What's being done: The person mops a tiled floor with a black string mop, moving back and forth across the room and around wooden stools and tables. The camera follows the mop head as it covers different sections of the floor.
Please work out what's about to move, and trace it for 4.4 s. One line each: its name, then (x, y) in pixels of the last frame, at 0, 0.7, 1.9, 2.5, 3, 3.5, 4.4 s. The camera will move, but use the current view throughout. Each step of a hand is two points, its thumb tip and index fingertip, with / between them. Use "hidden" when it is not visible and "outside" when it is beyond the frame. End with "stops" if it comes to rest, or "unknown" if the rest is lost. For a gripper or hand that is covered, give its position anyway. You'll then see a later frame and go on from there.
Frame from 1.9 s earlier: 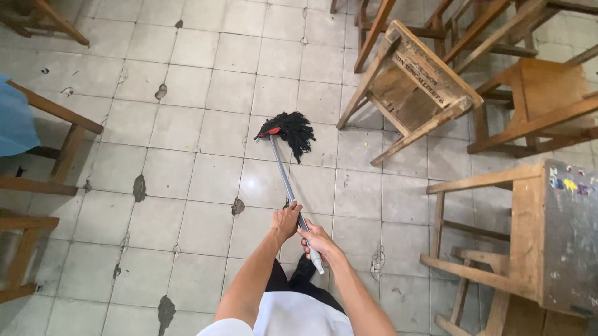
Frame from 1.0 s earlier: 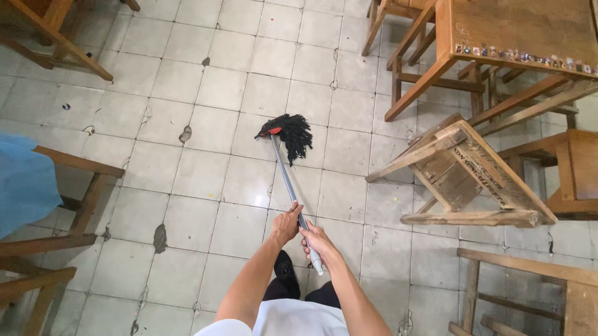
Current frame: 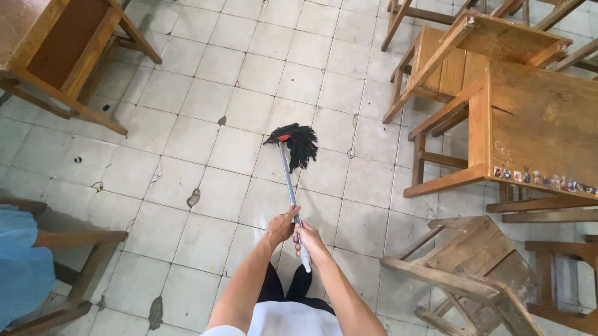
black string mop with gray handle: (289, 182) (268, 82) outside outside outside outside outside
left hand: (293, 225)/(302, 207) (263, 118)/(274, 108) (308, 8)/(316, 2) outside outside outside outside
right hand: (295, 225)/(300, 222) (264, 112)/(271, 118) outside outside outside outside outside

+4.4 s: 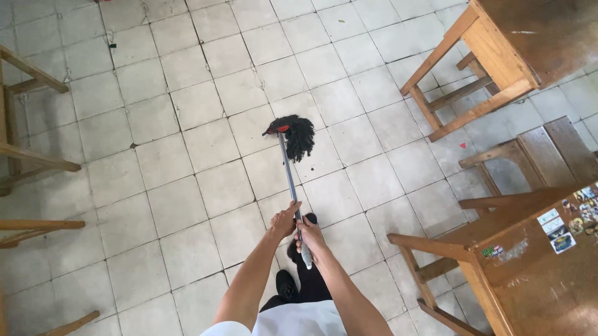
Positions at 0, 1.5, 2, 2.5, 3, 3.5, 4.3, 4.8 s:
black string mop with gray handle: (290, 177) (281, 7) outside outside outside outside outside outside
left hand: (293, 221)/(301, 202) (273, 48)/(284, 39) outside outside outside outside outside outside
right hand: (298, 220)/(300, 217) (273, 25)/(278, 37) outside outside outside outside outside outside

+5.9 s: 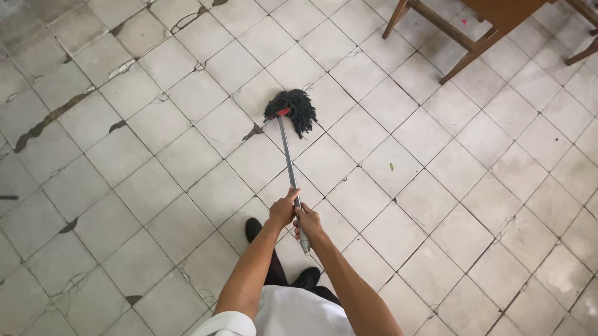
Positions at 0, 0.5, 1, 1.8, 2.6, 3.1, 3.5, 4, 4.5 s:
black string mop with gray handle: (288, 161) (242, 124) (232, 96) (236, 15) outside outside outside (203, 2) (180, 10)
left hand: (294, 207)/(300, 190) (232, 162)/(247, 149) (219, 133)/(236, 122) (220, 47)/(235, 44) (202, 7)/(219, 9) (198, 2)/(216, 5) (192, 11)/(212, 11) (180, 35)/(202, 29) (183, 46)/(199, 42)
right hand: (296, 208)/(301, 204) (232, 161)/(241, 164) (222, 129)/(228, 135) (219, 42)/(222, 50) (202, 2)/(211, 16) (202, 6)/(210, 22) (195, 15)/(196, 22) (164, 19)/(165, 29) (120, 18)/(128, 26)

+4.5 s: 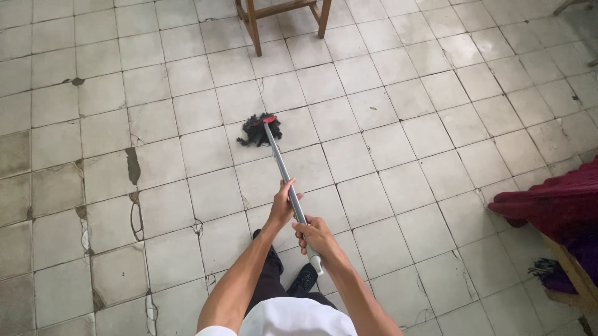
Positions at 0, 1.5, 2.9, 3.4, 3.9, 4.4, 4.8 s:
black string mop with gray handle: (284, 174) (264, 187) (207, 84) (196, 42) (172, 18) (155, 27) (103, 28)
left hand: (303, 193)/(297, 179) (277, 223)/(280, 205) (209, 118)/(218, 105) (197, 72)/(206, 61) (165, 49)/(180, 43) (153, 63)/(168, 53) (105, 57)/(119, 49)
right hand: (293, 226)/(292, 225) (279, 226)/(280, 231) (211, 121)/(213, 128) (198, 70)/(204, 82) (159, 40)/(160, 50) (131, 47)/(129, 54) (69, 52)/(69, 58)

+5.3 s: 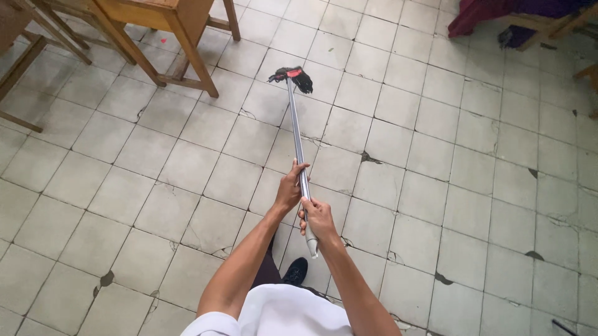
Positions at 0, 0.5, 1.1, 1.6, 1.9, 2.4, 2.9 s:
black string mop with gray handle: (298, 147) (315, 175) (313, 165) (311, 128) (305, 96) (302, 76) (303, 102)
left hand: (311, 179)/(312, 164) (311, 215)/(318, 201) (309, 198)/(319, 189) (302, 163)/(315, 153) (293, 132)/(306, 122) (300, 97)/(304, 100) (300, 125)/(304, 125)
right hand: (302, 198)/(297, 203) (315, 214)/(312, 220) (316, 207)/(317, 206) (310, 163)/(307, 164) (298, 128)/(299, 131) (293, 107)/(295, 110) (296, 135)/(296, 139)

